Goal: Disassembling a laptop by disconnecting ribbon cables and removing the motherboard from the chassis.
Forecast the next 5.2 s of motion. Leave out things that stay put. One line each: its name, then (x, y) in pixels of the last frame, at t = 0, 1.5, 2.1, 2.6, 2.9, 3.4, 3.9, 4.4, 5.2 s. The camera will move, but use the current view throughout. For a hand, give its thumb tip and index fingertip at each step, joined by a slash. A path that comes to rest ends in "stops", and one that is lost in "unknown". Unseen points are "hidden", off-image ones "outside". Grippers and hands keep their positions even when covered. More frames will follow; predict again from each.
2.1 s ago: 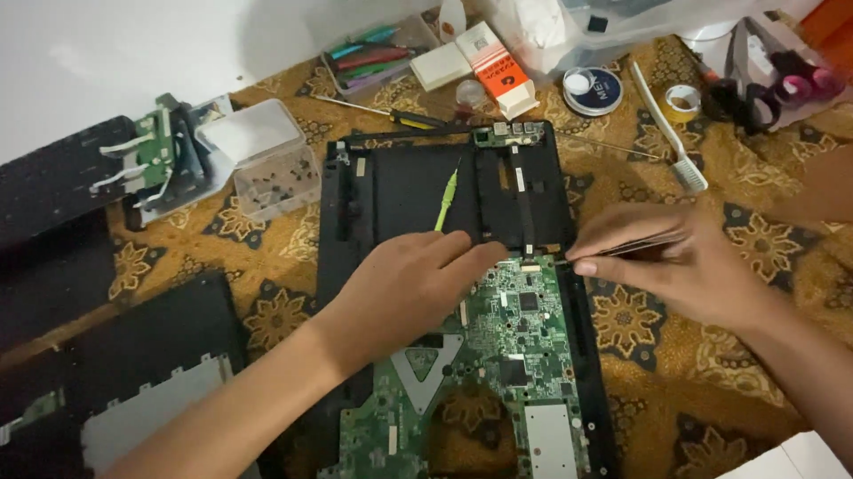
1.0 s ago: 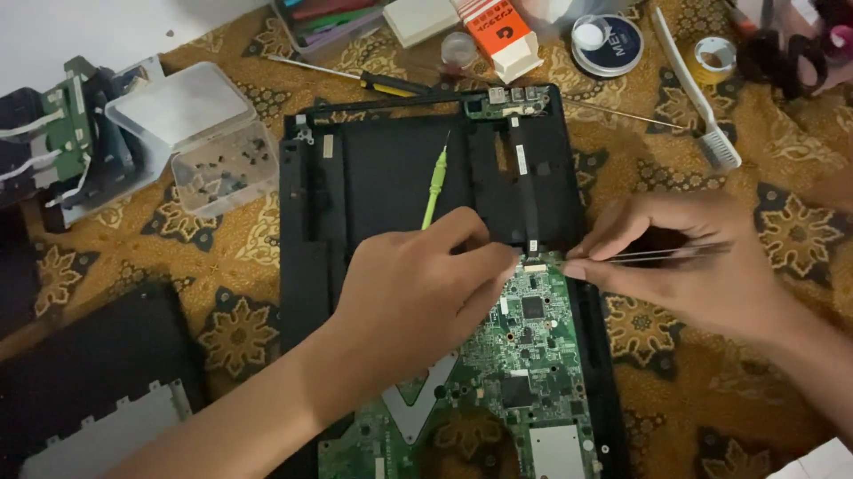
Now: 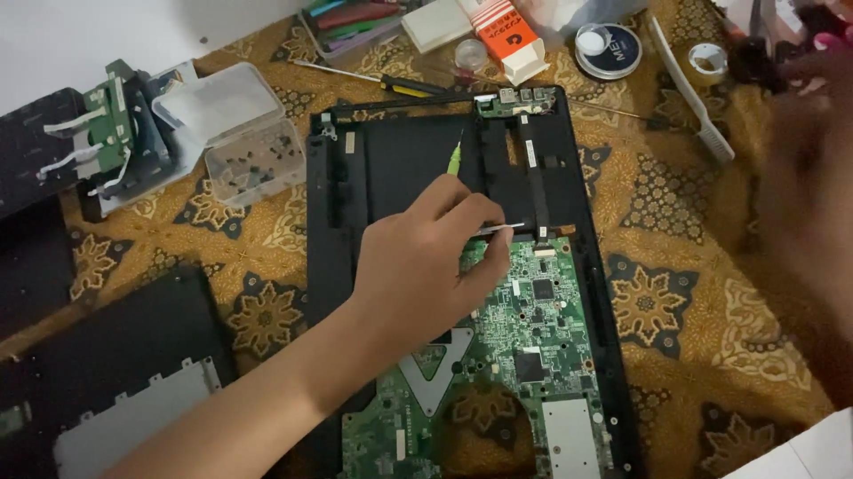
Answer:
metal tweezers: hidden (644, 221) (730, 116) (640, 231) (645, 236) (643, 236) (639, 234) (644, 234) (647, 241)
left hand: (507, 232)/(503, 224) (511, 243)/(516, 245) (508, 238)/(518, 231) (511, 247)/(520, 241) (515, 244)/(519, 247) (517, 240)/(517, 246) (518, 243)/(518, 244) (517, 244)/(515, 256) (513, 243)/(514, 254)

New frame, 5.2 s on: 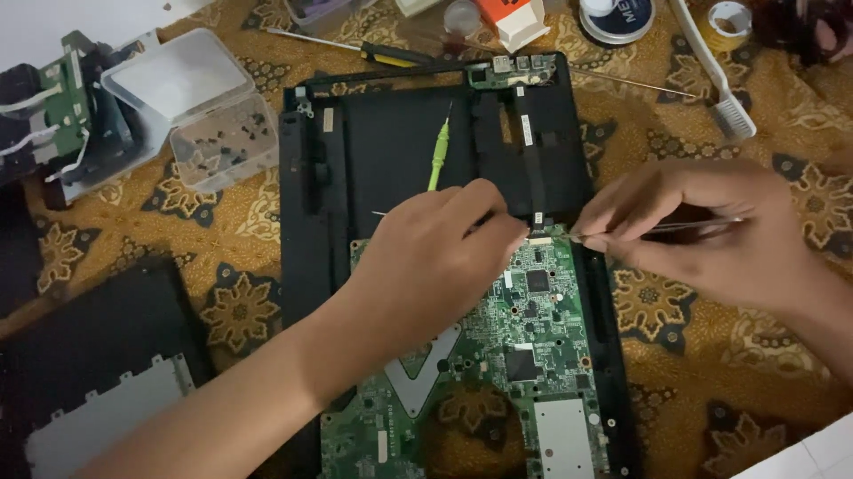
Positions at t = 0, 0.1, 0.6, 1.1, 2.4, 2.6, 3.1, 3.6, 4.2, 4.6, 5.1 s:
metal tweezers: (660, 228) (660, 226) (657, 223) (657, 226) (655, 223) (653, 223) (652, 225) (656, 224) (653, 228) (654, 227) (651, 200)
thin metal pry tool: (473, 226) (474, 227) (473, 228) (473, 228) (471, 231) (470, 231) (472, 231) (470, 232) (478, 233) (504, 233) (500, 225)
left hand: (509, 229)/(509, 242) (509, 230)/(513, 238) (512, 235)/(520, 233) (509, 236)/(520, 231) (506, 235)/(516, 232) (508, 236)/(515, 231) (513, 237)/(516, 230) (512, 237)/(521, 229) (518, 237)/(522, 235) (522, 233)/(524, 227) (512, 236)/(520, 218)
right hand: (611, 252)/(606, 235) (612, 250)/(608, 236) (618, 248)/(607, 233) (615, 249)/(606, 234) (609, 245)/(604, 238) (611, 245)/(606, 237) (615, 244)/(604, 235) (604, 243)/(604, 231) (609, 252)/(598, 231) (604, 247)/(601, 228) (610, 226)/(620, 200)

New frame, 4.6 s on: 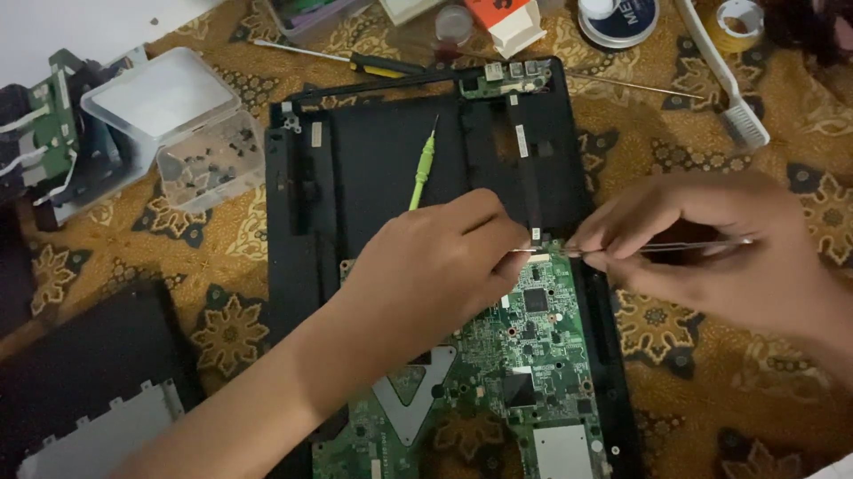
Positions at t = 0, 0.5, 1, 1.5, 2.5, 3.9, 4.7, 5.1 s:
metal tweezers: (658, 247) (655, 217) (629, 216) (614, 212) (576, 205) (585, 200) (594, 205) (586, 204)
thin metal pry tool: (500, 251) (495, 245) (490, 233) (485, 219) (463, 233) (462, 230) (465, 222) (465, 223)
left hand: (519, 252)/(521, 245) (507, 258)/(516, 238) (489, 240)/(502, 233) (487, 233)/(497, 216) (504, 238)/(505, 234) (502, 238)/(502, 233) stops
right hand: (605, 268)/(601, 248) (612, 243)/(622, 216) (633, 228)/(617, 201) (622, 226)/(605, 201) (581, 216)/(582, 214) (575, 198)/(584, 215) (575, 207)/(584, 216) (574, 206)/(586, 219)

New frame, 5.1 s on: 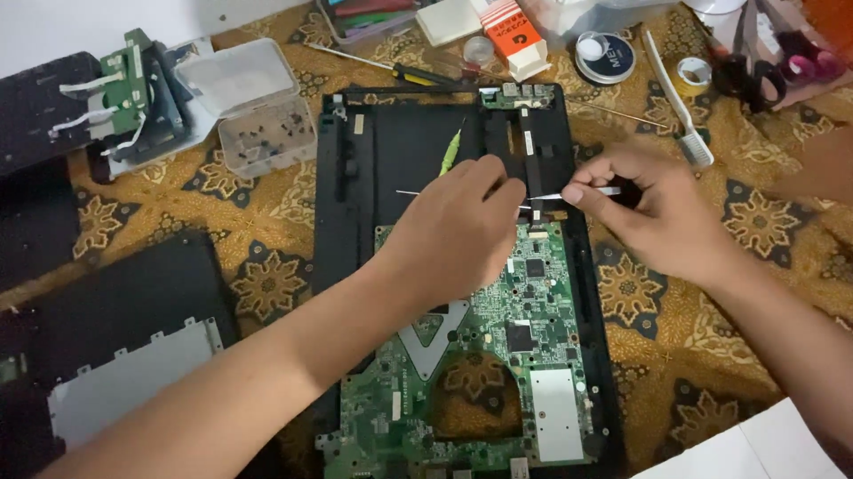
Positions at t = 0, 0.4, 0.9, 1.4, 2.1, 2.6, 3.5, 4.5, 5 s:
metal tweezers: (578, 193) (582, 192) (581, 193) (578, 194) (631, 164) (657, 143) (633, 233) (627, 238) (636, 234)
thin metal pry tool: (482, 202) (483, 203) (482, 203) (481, 203) (479, 206) (476, 214) (492, 224) stops
left hand: (509, 214)/(508, 213) (509, 215)/(505, 216) (514, 214)/(506, 214) (514, 214)/(508, 214) (512, 220)/(503, 227) (509, 233)/(516, 232) (517, 222)/(520, 236) (517, 227)/(516, 242) (520, 225)/(517, 233)
right hand: (569, 194)/(578, 206) (572, 193)/(574, 197) (569, 192)/(572, 199) (569, 192)/(571, 197) (626, 180)/(628, 185) (639, 165)/(617, 171) (586, 246)/(594, 232) (577, 251)/(593, 239) (587, 232)/(596, 229)

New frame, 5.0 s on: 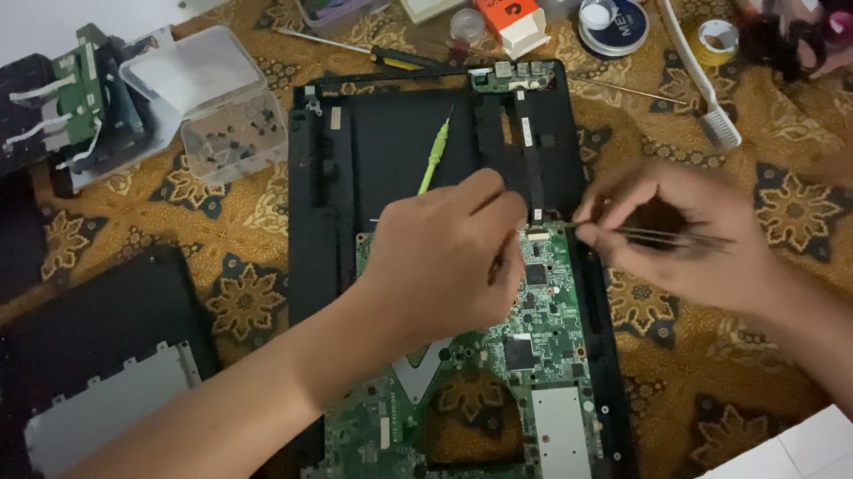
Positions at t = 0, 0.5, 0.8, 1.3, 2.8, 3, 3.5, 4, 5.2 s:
metal tweezers: (648, 236) (644, 242) (631, 242) (620, 237) (630, 237) (622, 233) (621, 233) (615, 234) (624, 223)
thin metal pry tool: (477, 222) (500, 224) (509, 229) (511, 229) (519, 226) (521, 229) (519, 229) (512, 230) (510, 224)
left hand: (514, 229)/(512, 237) (517, 228)/(518, 230) (517, 226)/(525, 223) (517, 225)/(519, 226) (526, 232)/(521, 221) (526, 232)/(520, 221) (524, 233)/(522, 221) (518, 232)/(518, 226) (519, 229)/(519, 231)
right hand: (591, 233)/(601, 230) (559, 244)/(549, 230) (550, 259)/(551, 238) (552, 243)/(554, 239) (559, 236)/(566, 239) (558, 238)/(550, 223) (560, 235)/(550, 226) (562, 238)/(555, 236) (558, 232)/(546, 225)

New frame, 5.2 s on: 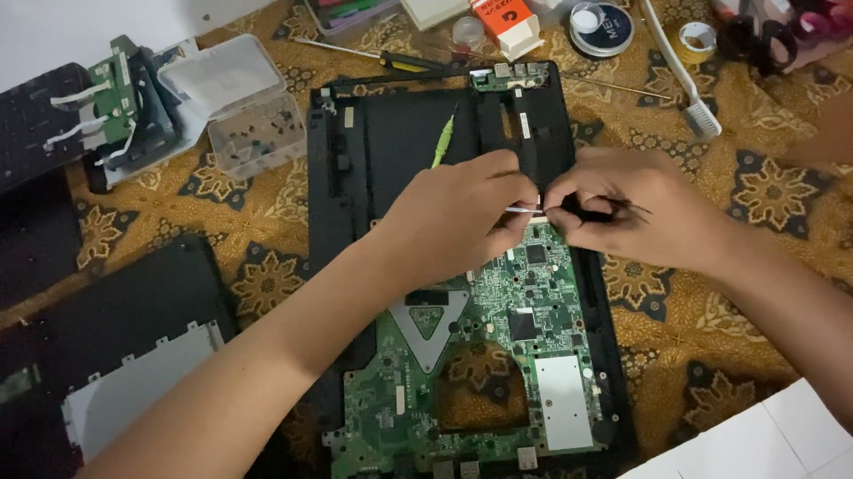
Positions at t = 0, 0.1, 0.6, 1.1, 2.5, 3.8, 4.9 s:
thin metal pry tool: (512, 209) (510, 209) (515, 209) (520, 201) (522, 202) (526, 203) (502, 182)
left hand: (520, 213)/(520, 215) (523, 211)/(524, 212) (524, 214)/(523, 204) (524, 214)/(518, 206) (526, 215)/(516, 206) (527, 217)/(520, 205) (494, 177)/(497, 166)
right hand: (557, 215)/(545, 209) (555, 215)/(544, 206) (554, 216)/(548, 209) (554, 214)/(549, 207) (556, 213)/(552, 205) (554, 213)/(551, 207) (536, 209)/(550, 167)

